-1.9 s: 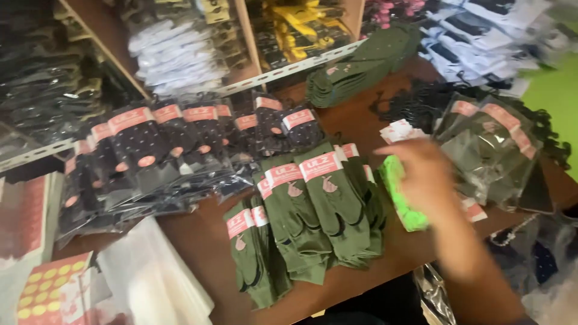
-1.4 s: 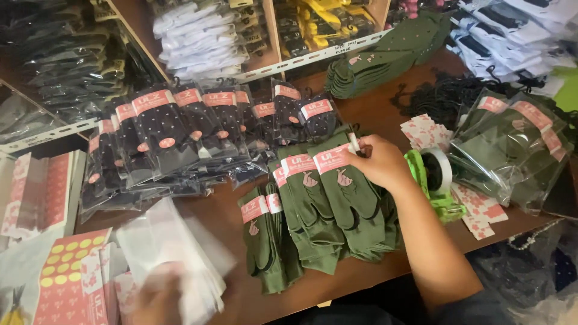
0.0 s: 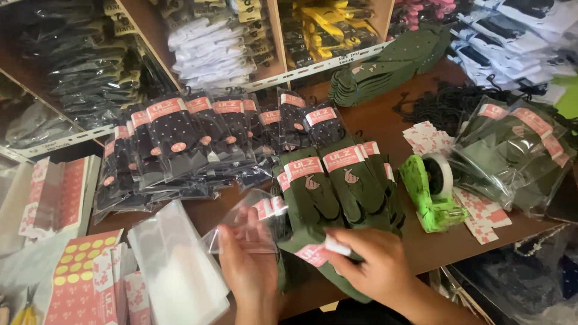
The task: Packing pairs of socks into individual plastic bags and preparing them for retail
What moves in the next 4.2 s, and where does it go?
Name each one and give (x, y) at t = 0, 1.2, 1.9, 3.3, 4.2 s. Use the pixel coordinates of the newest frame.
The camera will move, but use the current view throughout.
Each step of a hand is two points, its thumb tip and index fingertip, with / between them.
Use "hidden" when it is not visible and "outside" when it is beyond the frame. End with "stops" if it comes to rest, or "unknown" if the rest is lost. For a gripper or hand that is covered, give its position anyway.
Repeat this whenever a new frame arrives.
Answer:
green sock pair with pink label: (327, 260) (323, 249) (322, 269) (364, 265) (350, 218)
clear plastic bag: (244, 229) (270, 228) (302, 260) (365, 253) (351, 210)
left hand: (223, 229)/(233, 218) (271, 241)/(294, 209) (293, 237)/(274, 217) (335, 293)/(344, 257) (305, 186)/(300, 208)
right hand: (325, 252)/(331, 229) (298, 238)/(290, 184) (293, 225)/(287, 196) (438, 280)/(402, 266) (351, 170)/(343, 167)

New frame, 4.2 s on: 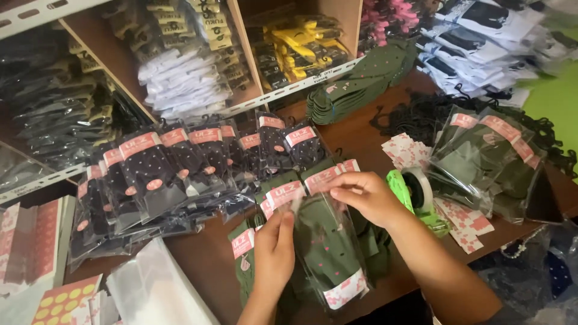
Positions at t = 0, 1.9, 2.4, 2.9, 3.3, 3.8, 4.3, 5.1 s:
green sock pair with pink label: (331, 253) (462, 291) (480, 149) stops
clear plastic bag: (329, 247) (460, 284) (478, 151) stops
green sock pair with pink label: (334, 210) (334, 210) (334, 210) (336, 208) (329, 255) (292, 305) (312, 303) (206, 293)
clear plastic bag: (157, 289) (157, 289) (157, 289) (157, 289) outside (213, 278) (241, 272) (184, 307)
left hand: (287, 215)/(283, 238) outside unknown
right hand: (332, 193)/(324, 191) (535, 321)/(483, 270) (490, 162)/(475, 153) (327, 181)/(340, 172) (344, 231)/(348, 211) (308, 290)/(309, 282) (300, 278)/(304, 227) (231, 281)/(199, 231)

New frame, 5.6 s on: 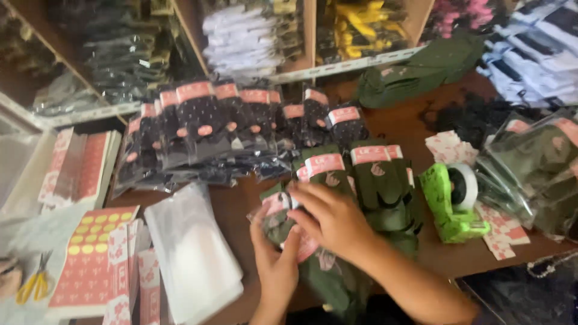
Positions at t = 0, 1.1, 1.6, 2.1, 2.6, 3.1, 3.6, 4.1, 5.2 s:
green sock pair with pink label: (323, 264) (356, 238) (386, 237) (404, 255) (413, 260) (552, 207) (542, 144) stops
clear plastic bag: (309, 246) (367, 224) (399, 226) (418, 246) (422, 254) (541, 199) (538, 146) stops
green sock pair with pink label: (379, 181) (379, 181) (379, 181) (379, 181) (379, 181) (379, 181) (379, 181) (384, 177) (339, 259)
clear plastic bag: (192, 253) (192, 253) (192, 253) (192, 253) (192, 253) (192, 253) (192, 253) (212, 232) (289, 206)
left hand: (295, 229)/(268, 206) (336, 218)/(324, 193) (338, 217)/(353, 220) (366, 245)/(343, 246) (377, 243)/(367, 228) (241, 247)/(252, 236) unknown
right hand: (290, 214)/(289, 189) (404, 229)/(403, 209) (384, 198)/(385, 205) (475, 217)/(471, 209) (457, 250)/(452, 246) (553, 222)/(576, 214) (506, 157)/(497, 135) (379, 150)/(386, 151) (361, 238)/(343, 213)

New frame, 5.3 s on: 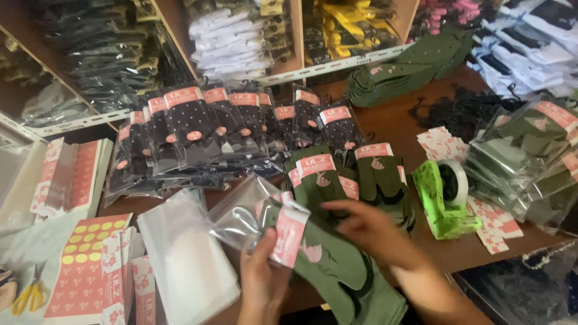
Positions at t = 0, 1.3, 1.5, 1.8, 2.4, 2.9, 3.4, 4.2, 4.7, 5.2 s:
green sock pair with pink label: (327, 264) (326, 291) (320, 298) (317, 270) (348, 245) (378, 257) (384, 258) (401, 263) (410, 286) (554, 135)
clear plastic bag: (255, 221) (302, 283) (299, 293) (310, 265) (355, 235) (392, 239) (399, 249) (419, 252) (420, 280) (550, 140)
left hand: (276, 234)/(275, 219) (300, 252)/(295, 242) (259, 246)/(265, 258) (202, 241)/(214, 246) (318, 210)/(323, 201) (339, 244)/(327, 251) (355, 247)/(342, 242) (382, 266)/(367, 262) (397, 298)/(388, 310) (290, 263)/(281, 249)
right hand: (342, 228)/(327, 210) (297, 237)/(302, 226) (303, 268)/(296, 238) (376, 264)/(378, 265) (353, 198)/(350, 202) (394, 225)/(399, 245) (468, 230)/(467, 228) (426, 297)/(423, 297) (397, 295)/(407, 305) (547, 137)/outside

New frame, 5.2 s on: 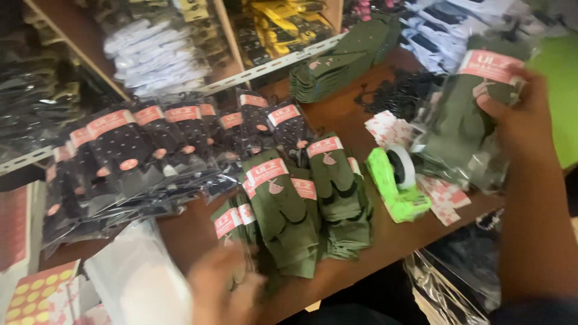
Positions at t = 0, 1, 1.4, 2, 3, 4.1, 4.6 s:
green sock pair with pink label: (474, 113) (459, 108) stops
clear plastic bag: (472, 117) (457, 111) stops
green sock pair with pink label: (333, 170) (329, 168) (327, 248) (288, 254) (182, 260) (278, 290) (280, 297)
clear plastic bag: (137, 275) (158, 281) (179, 239) (203, 236) (152, 267) (234, 289) (234, 295)
left hand: (254, 281)/(243, 267) (149, 290)/(134, 281) (157, 228)/(176, 232) (246, 247)/(243, 232) (142, 300)/(195, 228) (237, 253)/(236, 254) (243, 256)/(235, 249)
right hand: (475, 111)/(505, 84) (331, 153)/(330, 133) (324, 210)/(306, 199) (264, 242)/(262, 194) (218, 253)/(184, 207) (254, 255)/(257, 248) (256, 257)/(257, 251)

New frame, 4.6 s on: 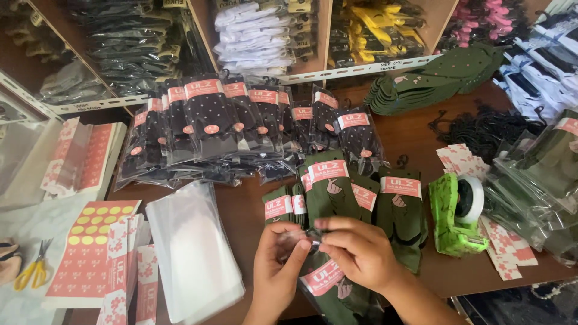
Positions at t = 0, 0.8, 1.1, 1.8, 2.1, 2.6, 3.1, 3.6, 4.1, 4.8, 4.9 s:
green sock pair with pink label: (343, 291) (326, 264) (412, 276) (404, 242) (421, 262) (412, 263) (423, 267) outside outside stops
clear plastic bag: (325, 273) (319, 258) (410, 270) (404, 238) (422, 259) (413, 261) (425, 264) outside outside stops
green sock pair with pink label: (401, 212) (401, 212) (401, 212) (401, 212) (401, 212) (401, 212) (401, 212) (401, 212) (400, 215) (352, 235) (337, 257)
clear plastic bag: (194, 253) (194, 253) (194, 253) (194, 253) (194, 253) (194, 253) (194, 253) (194, 253) (194, 253) (231, 217) (239, 198)
left hand: (306, 241)/(298, 232) (228, 214)/(230, 222) (375, 293)/(384, 258) (353, 218)/(367, 230) (388, 250)/(365, 250) (390, 247)/(374, 218) (409, 268)/(401, 241) (290, 245)/(291, 227) (181, 257)/(184, 248) (208, 220)/(214, 221) (218, 210)/(229, 212)
right hand: (322, 246)/(324, 241) (384, 266)/(386, 265) (489, 283)/(474, 293) (407, 205)/(410, 214) (472, 225)/(471, 240) (469, 254)/(467, 255) (427, 270)/(457, 224) outside (393, 180)/(394, 172) (351, 213)/(358, 195) (352, 248)/(358, 234)

